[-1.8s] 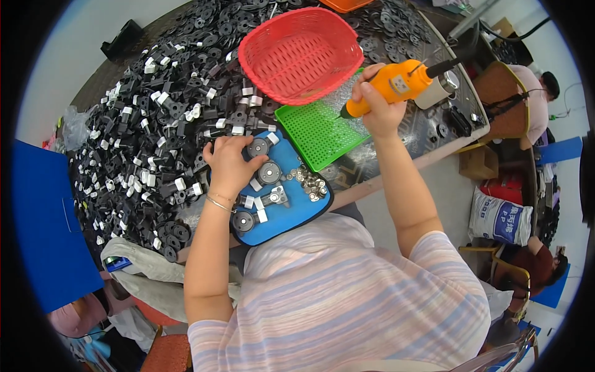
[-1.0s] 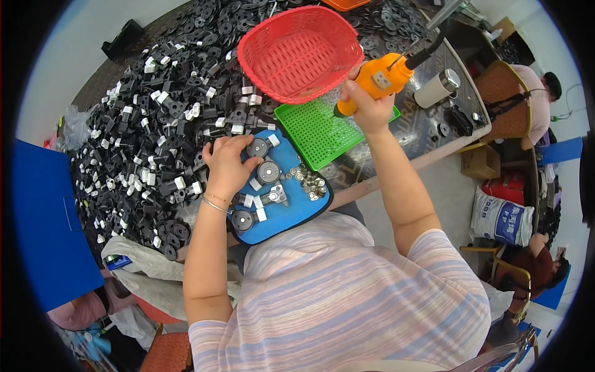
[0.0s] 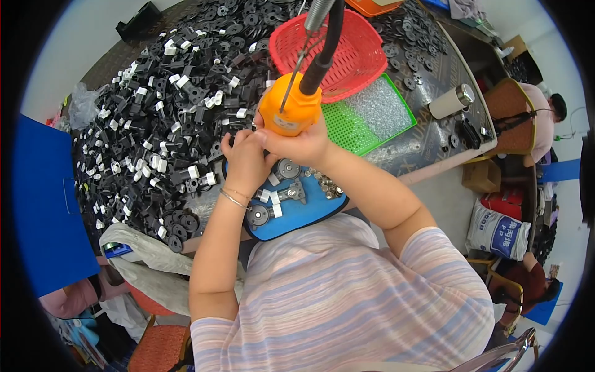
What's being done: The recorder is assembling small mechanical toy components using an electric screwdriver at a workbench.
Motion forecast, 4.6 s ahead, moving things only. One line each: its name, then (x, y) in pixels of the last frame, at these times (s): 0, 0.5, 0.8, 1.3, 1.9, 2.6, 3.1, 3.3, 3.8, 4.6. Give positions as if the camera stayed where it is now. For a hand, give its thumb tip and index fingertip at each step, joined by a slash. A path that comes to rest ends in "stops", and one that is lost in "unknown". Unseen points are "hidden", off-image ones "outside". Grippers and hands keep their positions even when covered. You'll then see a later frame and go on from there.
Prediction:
orange electric screwdriver: (290, 104) (340, 85) (383, 144) (394, 151) (397, 154) (392, 157) (393, 156) (399, 159) (425, 162) (426, 128)
black round cover disc: hidden hidden hidden hidden hidden (186, 223) (190, 223) (195, 222) (296, 193) (296, 192)
left hand: (278, 153)/(269, 139) (277, 156)/(272, 135) (276, 152)/(270, 127) (288, 195)/(281, 190) (292, 206)/(292, 191) (283, 212)/(279, 190) (203, 225)/(182, 218) (208, 220)/(187, 213) (302, 204)/(291, 182) (304, 203)/(287, 184)
right hand: (257, 140)/(260, 102) (288, 117)/(293, 87) (336, 181)/(336, 147) (357, 178)/(353, 149) (366, 177)/(364, 150) (361, 183)/(360, 152) (379, 173)/(372, 145) (384, 177)/(378, 148) (408, 179)/(402, 152) (393, 132)/(403, 114)

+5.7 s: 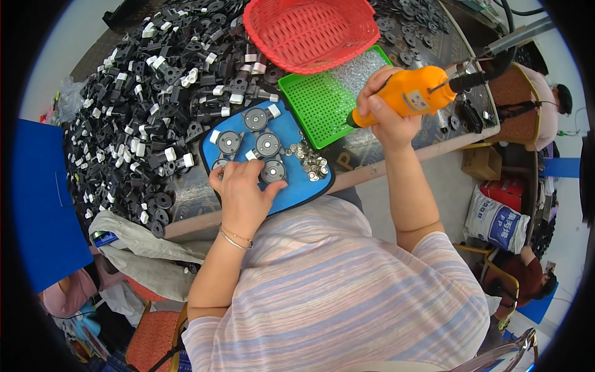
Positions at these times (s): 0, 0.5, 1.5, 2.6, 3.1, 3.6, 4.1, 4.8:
orange electric screwdriver: (407, 95) (358, 137) (417, 105) (407, 104) (353, 160) (346, 158) (341, 161) (369, 154)
left hand: (282, 184)/(263, 170) (284, 183)/(266, 171) (283, 183)/(265, 170) (284, 183)/(265, 169) (284, 182)/(267, 169) (284, 182)/(267, 169) (283, 182)/(267, 169) (284, 181)/(277, 178)
right hand: (368, 99)/(376, 86) (300, 170)/(303, 134) (368, 117)/(377, 91) (366, 115)/(377, 95) (299, 201)/(298, 160) (292, 193)/(291, 160) (288, 198)/(287, 166) (326, 191)/(317, 150)

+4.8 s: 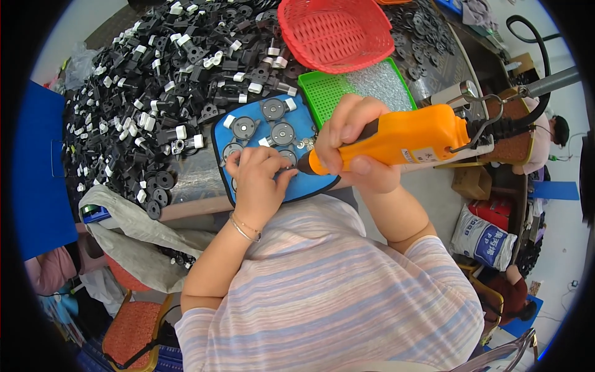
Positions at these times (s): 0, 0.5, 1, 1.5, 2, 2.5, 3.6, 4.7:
orange electric screwdriver: (395, 139) (399, 144) (392, 146) (373, 144) (348, 148) (435, 112) (433, 106) (376, 140)
black round cover disc: (287, 158) (287, 160) (287, 160) (285, 161) (282, 161) (284, 162) (298, 168) (302, 167)
black toy gearbox with white tab: (287, 159) (287, 161) (287, 161) (285, 162) (282, 162) (284, 163) (297, 166) (302, 166)
left hand: (292, 173)/(285, 169) (291, 172)/(281, 174) (294, 174)/(284, 163) (293, 173)/(278, 154) (289, 171)/(276, 157) (294, 173)/(276, 159) (300, 184)/(287, 157) (305, 182)/(292, 160)
right hand: (355, 169)/(349, 132) (360, 173)/(354, 137) (344, 173)/(345, 139) (316, 168)/(319, 138) (296, 175)/(300, 154) (398, 131)/(398, 95) (412, 102)/(416, 87) (327, 166)/(328, 134)

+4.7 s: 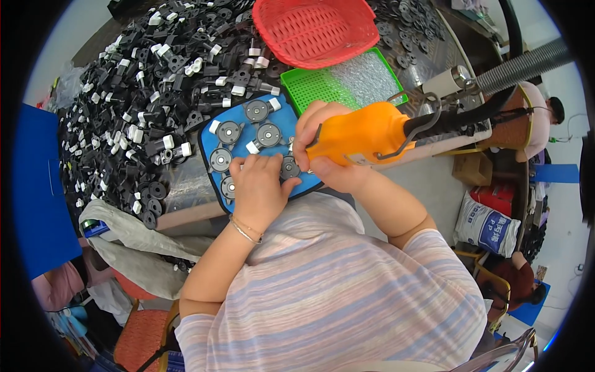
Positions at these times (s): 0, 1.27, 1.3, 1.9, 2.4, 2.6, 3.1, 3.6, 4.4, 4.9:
orange electric screwdriver: (358, 137) (404, 81) (403, 80) (398, 74) (356, 128) (302, 151) (276, 152) (271, 150) (252, 147) (261, 146)
black toy gearbox with white tab: (229, 187) (229, 187) (229, 187) (229, 187) (224, 193) (222, 194) (220, 197) (216, 194) (218, 196) (212, 197)
left hand: (296, 182)/(281, 160) (290, 177)/(270, 155) (290, 177)/(269, 155) (270, 187)/(248, 163) (252, 198)/(222, 177) (248, 196)/(223, 179) (249, 195)/(226, 177) (249, 196)/(226, 177) (247, 194)/(227, 179) (243, 194)/(224, 178)
right hand: (306, 167)/(307, 134) (377, 79)/(379, 64) (376, 79)/(378, 64) (371, 76)/(373, 61) (331, 158)/(308, 118) (260, 194)/(246, 151) (237, 194)/(229, 156) (230, 196)/(223, 158) (220, 197)/(212, 161) (227, 200)/(213, 161)

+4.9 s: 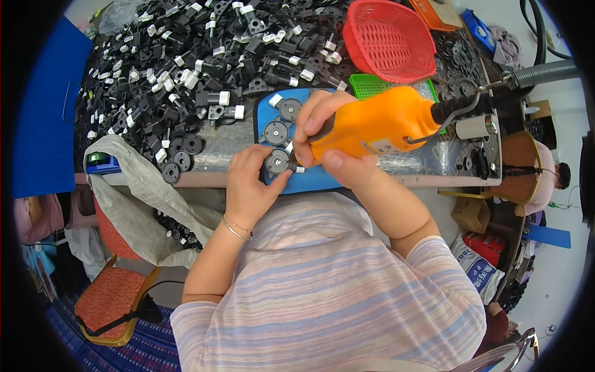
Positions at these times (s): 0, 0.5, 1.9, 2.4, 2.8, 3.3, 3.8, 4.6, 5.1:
orange electric screwdriver: (374, 125) (374, 124) (358, 132) (349, 127) (431, 111) (465, 119) (455, 112) (445, 108) (339, 85)
black toy gearbox with white tab: (277, 162) (276, 161) (280, 163) (280, 164) (282, 164) (303, 166) (309, 162) (315, 162) (315, 162)
left hand: (284, 174)/(271, 152) (282, 174)/(268, 153) (287, 177)/(275, 156) (288, 177)/(276, 156) (289, 177)/(276, 155) (306, 181)/(292, 155) (310, 178)/(297, 151) (284, 147)/(267, 120) (287, 144)/(272, 123)
right hand: (326, 163)/(311, 124) (331, 158)/(317, 118) (310, 166)/(302, 131) (298, 167)/(295, 137) (416, 142)/(386, 100) (447, 110)/(453, 98) (435, 104)/(440, 94) (416, 114)/(409, 86) (288, 112)/(293, 90)

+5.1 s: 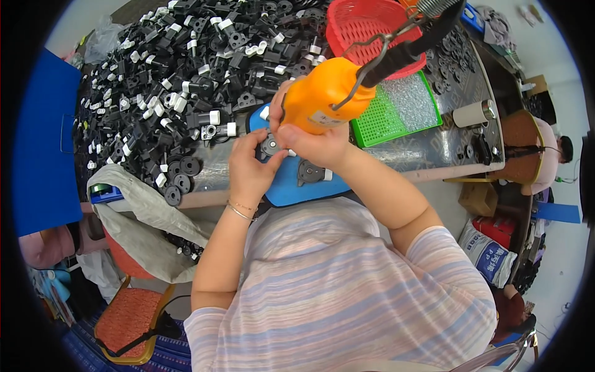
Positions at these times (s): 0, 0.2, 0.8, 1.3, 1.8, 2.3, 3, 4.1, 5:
orange electric screwdriver: (324, 96) (320, 96) (454, 95) (444, 92) (431, 93) (434, 96) (455, 115) (374, 93) (419, 78)
black toy gearbox with white tab: (271, 144) (271, 144) (265, 163) (278, 167) stops
black toy gearbox with white tab: (281, 120) (281, 120) (281, 120) (280, 122) (277, 124) (281, 135) (285, 127) (282, 134) (282, 136)
left hand: (283, 155)/(266, 136) (284, 153)/(267, 136) (278, 171)/(257, 152) (276, 138)/(270, 108) (278, 139)/(271, 114) (287, 147)/(275, 126) (322, 156)/(322, 150) (286, 147)/(274, 120) (291, 149)/(276, 128)
right hand: (276, 130)/(279, 107) (272, 132)/(273, 110) (434, 105)/(422, 78) (418, 89)/(421, 75) (401, 91)/(405, 75) (405, 95)/(407, 78) (455, 122)/(437, 92) (326, 111)/(326, 84) (380, 98)/(365, 66)

